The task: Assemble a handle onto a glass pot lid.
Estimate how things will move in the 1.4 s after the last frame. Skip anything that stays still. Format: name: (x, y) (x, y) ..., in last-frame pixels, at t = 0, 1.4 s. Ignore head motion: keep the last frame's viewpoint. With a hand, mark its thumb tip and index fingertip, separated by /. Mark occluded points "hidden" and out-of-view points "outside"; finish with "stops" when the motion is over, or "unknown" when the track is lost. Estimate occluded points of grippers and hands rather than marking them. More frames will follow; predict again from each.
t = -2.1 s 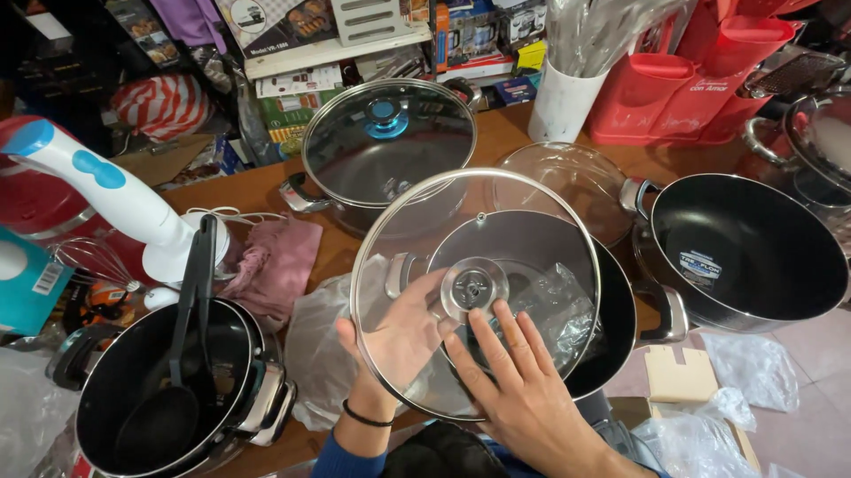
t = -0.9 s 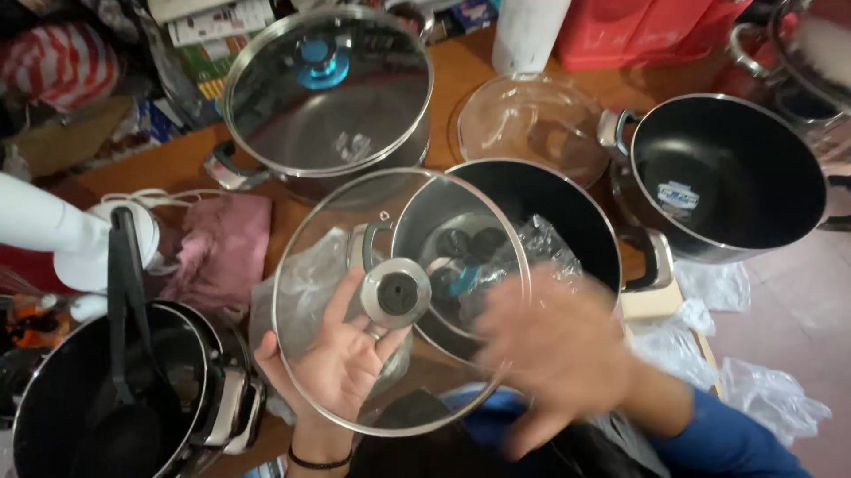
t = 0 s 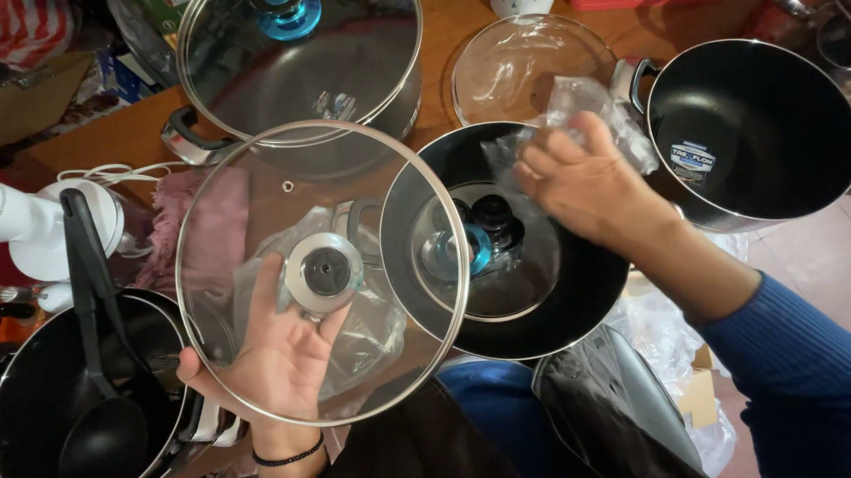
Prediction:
larger crinkled clear plastic bag: (578, 126) (484, 160)

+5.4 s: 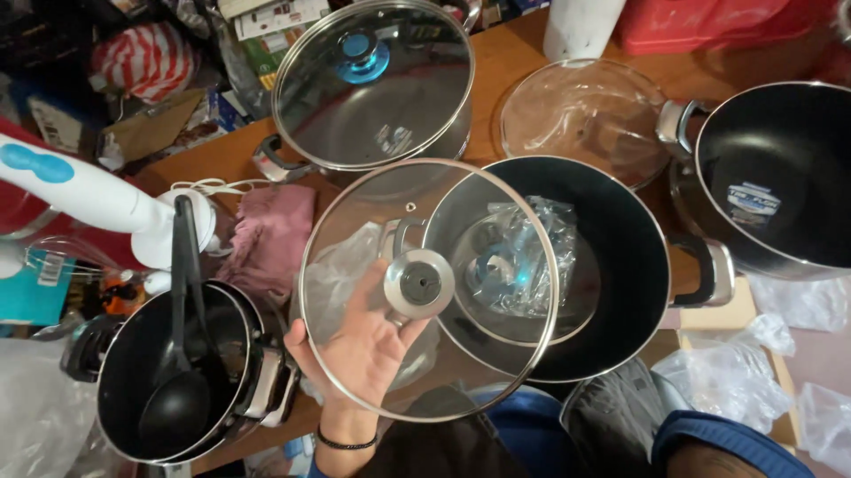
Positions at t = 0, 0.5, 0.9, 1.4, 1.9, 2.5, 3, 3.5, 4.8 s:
glass pot lid with steel rim: (429, 289) (425, 286) (426, 276) (455, 312) (505, 279) (529, 275) (539, 318) stops
round silver knob base: (419, 283) (417, 282) (418, 275) (455, 285) (483, 271) (481, 291) (487, 321) stops
small clear bag of screws: hidden hidden hidden (521, 304) (509, 285) (555, 256) (532, 251) (526, 230) (516, 231)
left hand: (300, 322)/(380, 262) (301, 323)/(380, 263) (301, 319)/(382, 259) (335, 306)/(413, 252) (447, 296)/(452, 254) (455, 302)/(458, 242) (523, 264)/(520, 248) (513, 233)/(509, 224) (514, 226)/(512, 222)

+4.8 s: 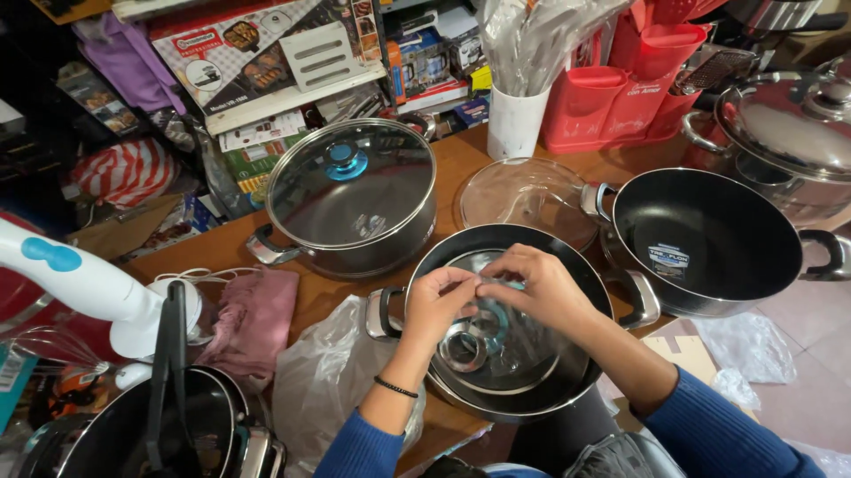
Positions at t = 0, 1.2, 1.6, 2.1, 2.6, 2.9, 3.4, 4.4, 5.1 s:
small clear bag of screws: (481, 283) (481, 271) (481, 276) (478, 279) (480, 276) (479, 276) (480, 280) (477, 268) (609, 214)
left hand: (479, 280)/(477, 278) (480, 279)/(471, 273) (478, 281)/(478, 278) (460, 275)/(461, 278) (479, 281)/(470, 275) (482, 284)/(473, 284) (481, 286)/(472, 284) (454, 263)/(452, 266) (605, 200)/(599, 196)
right hand: (479, 289)/(484, 275) (489, 280)/(494, 276) (482, 287)/(490, 279) (493, 270)/(495, 274) (486, 287)/(496, 284) (481, 285)/(496, 278) (483, 281)/(482, 280) (497, 260)/(497, 256) (623, 228)/(631, 222)

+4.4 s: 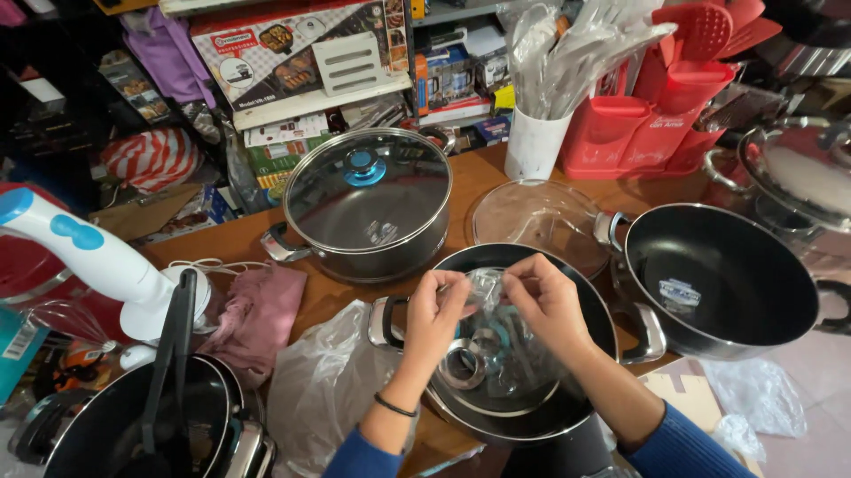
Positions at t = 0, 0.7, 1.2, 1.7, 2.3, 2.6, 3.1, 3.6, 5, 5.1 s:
small clear bag of screws: (485, 288) (622, 248) (665, 266) (670, 266) (679, 260) (679, 250) hidden hidden hidden hidden
left hand: (462, 282)/(460, 284) (619, 233)/(613, 228) (662, 238)/(662, 242) (680, 255)/(672, 249) (678, 256)/(669, 255) (682, 250)/(663, 254) (592, 276)/(587, 268) (462, 324)/(441, 302) (453, 333)/(451, 319) (453, 333)/(451, 319)
right hand: (505, 282)/(506, 279) (636, 263)/(644, 258) (681, 285)/(681, 276) (678, 266)/(679, 268) (685, 256)/(689, 257) (688, 250)/(688, 255) (793, 350)/(828, 313) (724, 336)/(756, 312) (500, 302)/(503, 296) (498, 301)/(504, 295)

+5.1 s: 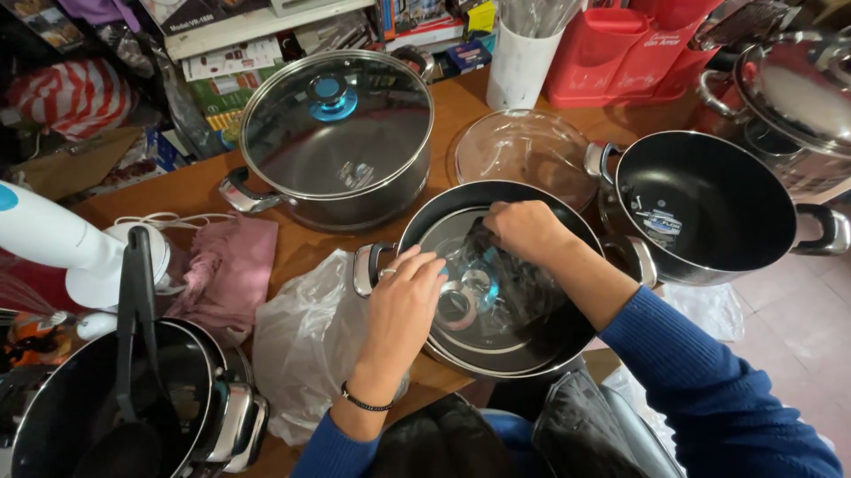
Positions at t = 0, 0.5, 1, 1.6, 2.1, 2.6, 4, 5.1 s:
glass pot lid with steel rim: (492, 288) (492, 284) (491, 285) (503, 286) (535, 265) (511, 239) (426, 245) (309, 240)
left hand: (449, 277)/(446, 261) (445, 273)/(442, 258) (444, 273)/(440, 259) (442, 273)/(432, 246) (423, 245)/(399, 209) (387, 246)/(418, 211) (323, 315)/(356, 250) (239, 353)/(264, 279)
right hand: (492, 236)/(498, 230) (487, 235)/(501, 207) (509, 211)/(508, 210) (503, 203)/(505, 195) (561, 169)/(556, 159) (575, 144)/(599, 102) (585, 235)/(504, 235) (457, 273)/(455, 272)

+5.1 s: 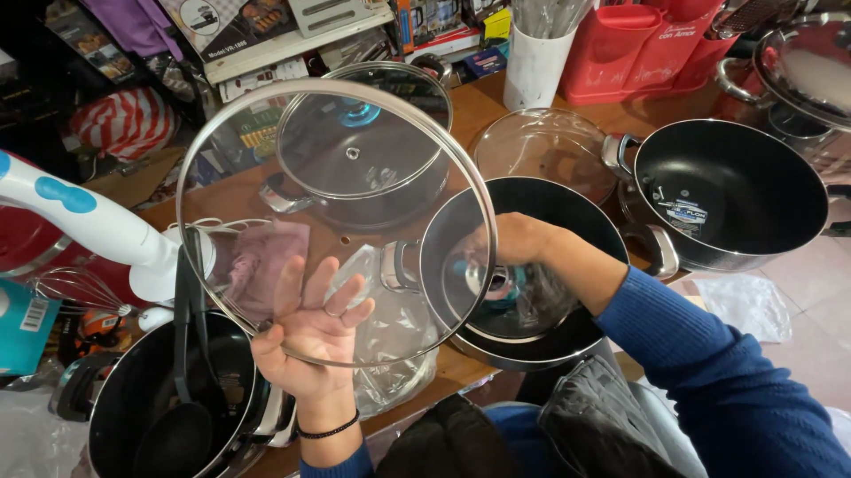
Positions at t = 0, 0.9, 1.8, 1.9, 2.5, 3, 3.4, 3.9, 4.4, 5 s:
glass pot lid with steel rim: (336, 222) (379, 232) (420, 252) (418, 252) (472, 258) (490, 261) (510, 261) (511, 270) (507, 255) (512, 261)
round silver knob base: (492, 281) hidden hidden hidden hidden hidden hidden hidden hidden (440, 284)
black knob with blue ring: hidden hidden (657, 197) (660, 211) (486, 252) (446, 270) (443, 254) (430, 315) (447, 242) (444, 259)
left hand: (277, 328)/(297, 263) (309, 322)/(329, 259) (352, 304)/(374, 255) (368, 306)/(366, 252) (391, 286)/(382, 261) (404, 274)/(413, 255) (427, 284)/(438, 282) (388, 298)/(438, 264) (421, 279)/(427, 249) (416, 275)/(433, 254)
right hand: (475, 264)/(474, 264) (462, 278)/(464, 246) (693, 171)/(620, 146) (703, 184)/(614, 156) (455, 283)/(482, 210) (454, 295)/(436, 216) (441, 282)/(460, 220) (416, 336)/(453, 338) (446, 271)/(474, 206) (460, 258)/(426, 237)

